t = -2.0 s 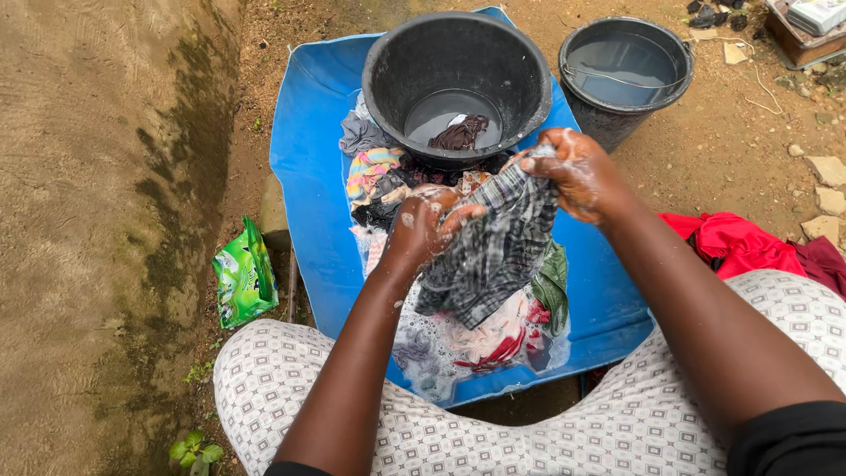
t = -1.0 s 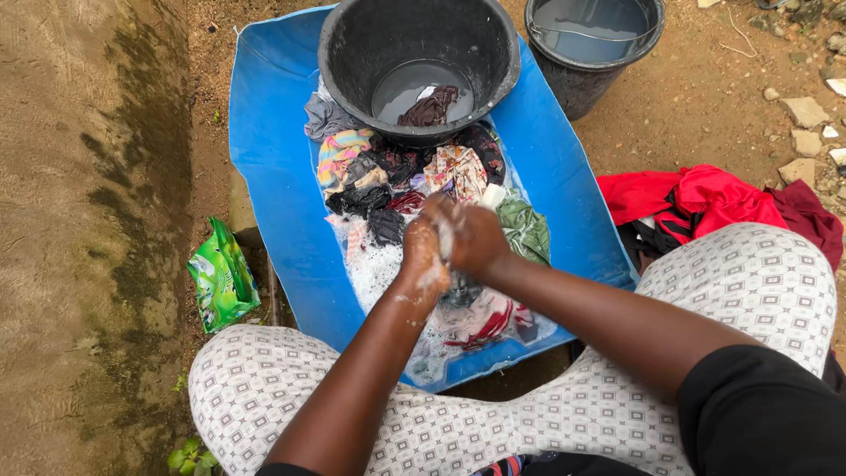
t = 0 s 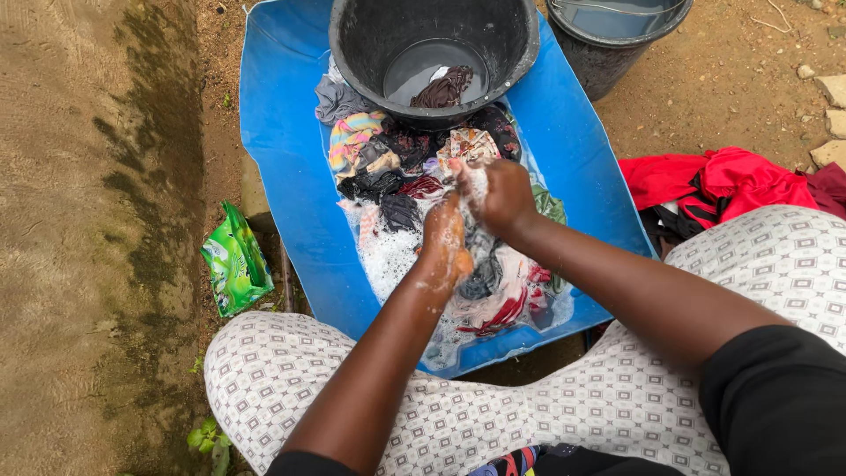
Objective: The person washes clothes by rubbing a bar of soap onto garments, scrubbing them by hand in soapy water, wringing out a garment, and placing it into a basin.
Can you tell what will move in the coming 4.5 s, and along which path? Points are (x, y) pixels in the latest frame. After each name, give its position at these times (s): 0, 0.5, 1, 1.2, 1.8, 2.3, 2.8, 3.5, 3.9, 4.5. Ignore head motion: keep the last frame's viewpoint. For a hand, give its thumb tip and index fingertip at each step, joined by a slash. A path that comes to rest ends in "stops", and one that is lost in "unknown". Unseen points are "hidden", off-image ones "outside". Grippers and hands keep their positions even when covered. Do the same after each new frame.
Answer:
grey plaid garment: (480, 262) (447, 266) (458, 248) (486, 208) (474, 289) (466, 286) (463, 234) (476, 294) (482, 244) (480, 251)
left hand: (454, 187)/(466, 206) (447, 186)/(458, 202) (430, 165)/(436, 187) (458, 172)/(463, 173) (443, 186)/(454, 201) (445, 186)/(457, 206) (444, 158)/(445, 185) (455, 192)/(463, 209) (451, 196)/(461, 213) (453, 181)/(468, 198)
right hand: (444, 199)/(448, 204) (438, 234)/(431, 220) (447, 200)/(453, 206) (521, 104)/(516, 108) (421, 240)/(437, 242) (450, 204)/(446, 200) (463, 190)/(471, 187) (435, 217)/(435, 220) (428, 236)/(430, 226) (474, 139)/(470, 154)

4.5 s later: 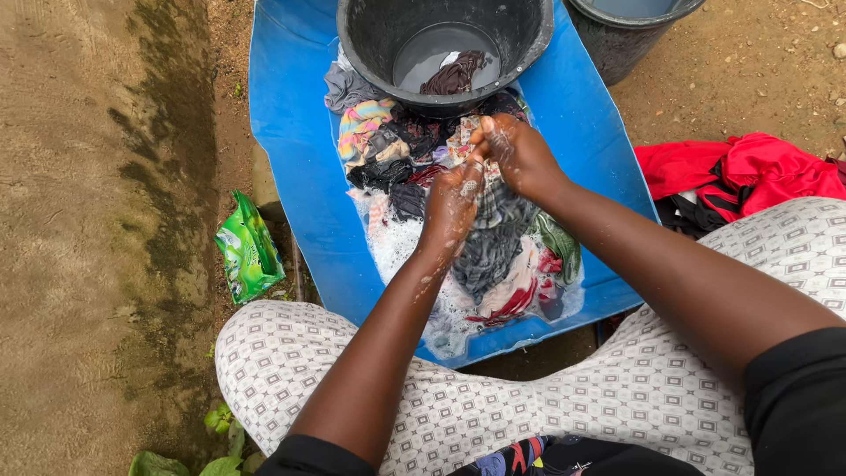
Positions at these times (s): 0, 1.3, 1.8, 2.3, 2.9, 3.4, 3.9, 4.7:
grey plaid garment: (490, 238) (483, 272) (480, 252) (498, 192) (482, 282) (475, 244) (483, 164) (463, 210)
left hand: (463, 166)/(478, 184) (463, 174)/(473, 201) (452, 152)/(459, 195) (463, 159)/(464, 176) (449, 185)/(466, 199) (441, 164)/(455, 192) (455, 131)/(455, 153) (412, 153)/(418, 154)
right hand: (485, 123)/(481, 139) (453, 197)/(456, 190) (466, 199)/(464, 181) (526, 86)/(523, 89) (452, 209)/(445, 195) (461, 151)/(454, 148) (568, 22)/(547, 40) (467, 113)/(492, 128)

